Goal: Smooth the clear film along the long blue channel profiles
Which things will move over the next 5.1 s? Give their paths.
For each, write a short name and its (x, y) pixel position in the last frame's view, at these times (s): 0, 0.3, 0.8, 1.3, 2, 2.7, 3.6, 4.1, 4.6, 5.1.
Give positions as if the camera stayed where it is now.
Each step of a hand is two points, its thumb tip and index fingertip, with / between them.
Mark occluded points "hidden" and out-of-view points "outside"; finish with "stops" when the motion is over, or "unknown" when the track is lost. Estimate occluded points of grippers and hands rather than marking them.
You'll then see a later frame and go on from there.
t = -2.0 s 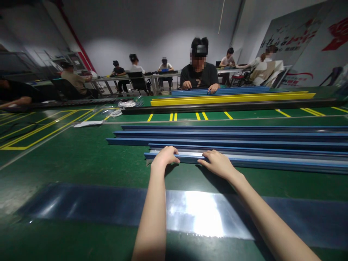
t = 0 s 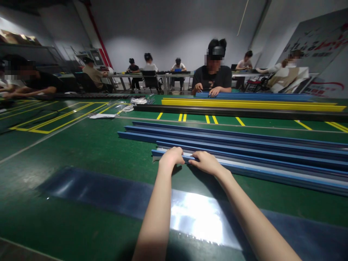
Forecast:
long blue channel lined with clear film: (247, 167) (251, 168) (259, 170) (270, 171) (265, 171) (237, 164) (239, 164) (232, 162) (218, 163) (203, 159)
left hand: (182, 163)/(183, 161) (196, 166)/(194, 162) (223, 169)/(213, 163) (245, 174)/(237, 169) (235, 169)/(227, 168) (186, 158)/(181, 157) (214, 165)/(213, 162) (193, 159)/(191, 158) (227, 169)/(225, 166) (206, 162)/(203, 160)
right hand: (190, 160)/(191, 161) (202, 162)/(205, 165) (223, 166)/(224, 167) (260, 171)/(257, 174) (248, 170)/(249, 173) (239, 166)/(238, 167) (236, 166)/(231, 164) (271, 171)/(263, 170) (246, 170)/(240, 170) (266, 172)/(263, 171)

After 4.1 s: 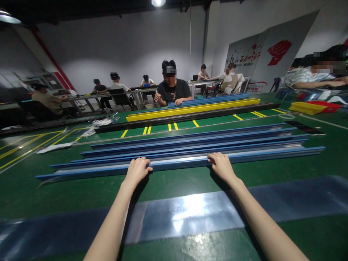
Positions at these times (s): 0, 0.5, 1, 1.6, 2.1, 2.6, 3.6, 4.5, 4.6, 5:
long blue channel lined with clear film: (183, 160) (172, 165) (158, 165) (158, 162) (161, 160) (161, 158) (164, 152) (165, 155) stops
left hand: (150, 167)/(150, 167) (179, 168)/(178, 166) (162, 167)/(160, 166) (161, 156)/(159, 159) (153, 153)/(154, 153) (152, 153)/(153, 152) (150, 148)/(151, 147) (151, 150)/(152, 150) (152, 150)/(151, 150) (158, 142)/(156, 145)
right hand: (211, 160)/(208, 161) (193, 164)/(191, 166) (207, 161)/(207, 161) (207, 157)/(208, 151) (195, 149)/(196, 146) (195, 147)/(197, 149) (191, 142)/(193, 144) (194, 145)/(195, 146) (194, 145)/(195, 146) (193, 141)/(193, 144)

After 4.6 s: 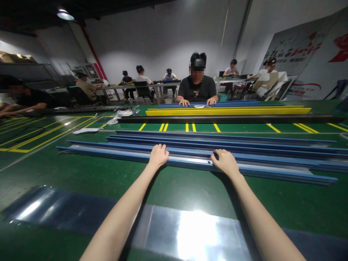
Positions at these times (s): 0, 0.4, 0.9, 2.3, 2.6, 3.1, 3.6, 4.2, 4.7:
long blue channel profile: (217, 139) (217, 139) (217, 138) (215, 148) (216, 164) (220, 179) (219, 183) (215, 178) (214, 173)
left hand: (166, 151)/(165, 150) (173, 143)/(170, 146) (193, 141)/(192, 132) (187, 148)/(183, 132) (181, 169)/(176, 149) (178, 184)/(174, 164) (177, 187)/(173, 166) (177, 183)/(173, 163) (175, 176)/(171, 158)
right hand: (213, 154)/(213, 155) (212, 150)/(211, 152) (207, 141)/(208, 135) (210, 148)/(212, 132) (206, 171)/(206, 151) (200, 187)/(201, 167) (198, 190)/(202, 171) (197, 182)/(204, 171) (193, 176)/(201, 165)

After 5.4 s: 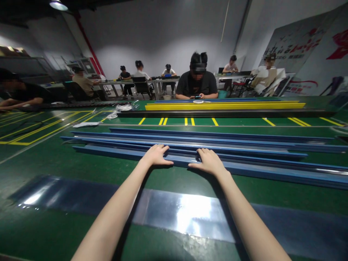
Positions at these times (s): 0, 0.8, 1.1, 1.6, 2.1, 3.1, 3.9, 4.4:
long blue channel profile: (213, 162) (210, 166) (204, 166) (192, 165) (180, 164) (160, 163) (138, 158) (125, 156)
left hand: (172, 164)/(169, 148) (174, 168)/(170, 151) (185, 158)/(184, 153) (194, 157)/(192, 159) (183, 155)/(182, 159) (173, 153)/(171, 156) (185, 156)/(185, 157) (173, 153)/(174, 153)
right hand: (189, 165)/(197, 155) (213, 164)/(216, 159) (217, 161)/(216, 161) (210, 161)/(210, 162) (195, 158)/(193, 159) (231, 162)/(231, 165) (197, 157)/(199, 160) (205, 167)/(210, 155)

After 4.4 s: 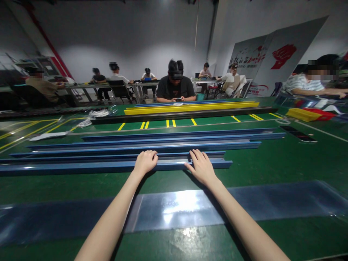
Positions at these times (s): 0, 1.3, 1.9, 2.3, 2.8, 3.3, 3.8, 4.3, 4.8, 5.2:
clear film strip: (171, 210) (171, 210) (171, 210) (171, 210) (171, 210) (176, 213) (176, 212) (176, 187) (180, 176) (174, 169)
left hand: (156, 155)/(157, 155) (184, 154)/(184, 153) (184, 154)/(184, 152) (184, 154)/(184, 152) (183, 154)/(183, 152) (185, 154)/(184, 152) (186, 151)/(187, 150) (185, 149)/(186, 151) (191, 160)/(186, 166) (176, 166)/(174, 167)
right hand: (186, 163)/(190, 152) (189, 163)/(192, 151) (192, 165)/(192, 154) (198, 167)/(195, 159) (201, 200)/(203, 192) (201, 197)/(201, 192) (204, 191)/(202, 193) (201, 167)/(200, 170) (211, 156)/(210, 160) (228, 151)/(226, 153)

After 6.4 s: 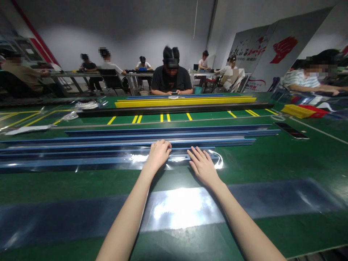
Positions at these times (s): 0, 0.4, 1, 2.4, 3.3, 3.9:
clear film strip: (147, 158) (139, 158) (133, 159) stops
left hand: (170, 149)/(171, 150) (177, 151)/(177, 150) (189, 158)/(186, 148) (185, 158)/(182, 148) (187, 157)/(187, 150) (174, 150)/(172, 152)
right hand: (191, 162)/(187, 151) (194, 160)/(191, 150) (196, 160)/(194, 149) (196, 158)/(196, 151) (193, 160)/(193, 151) (208, 152)/(208, 149)

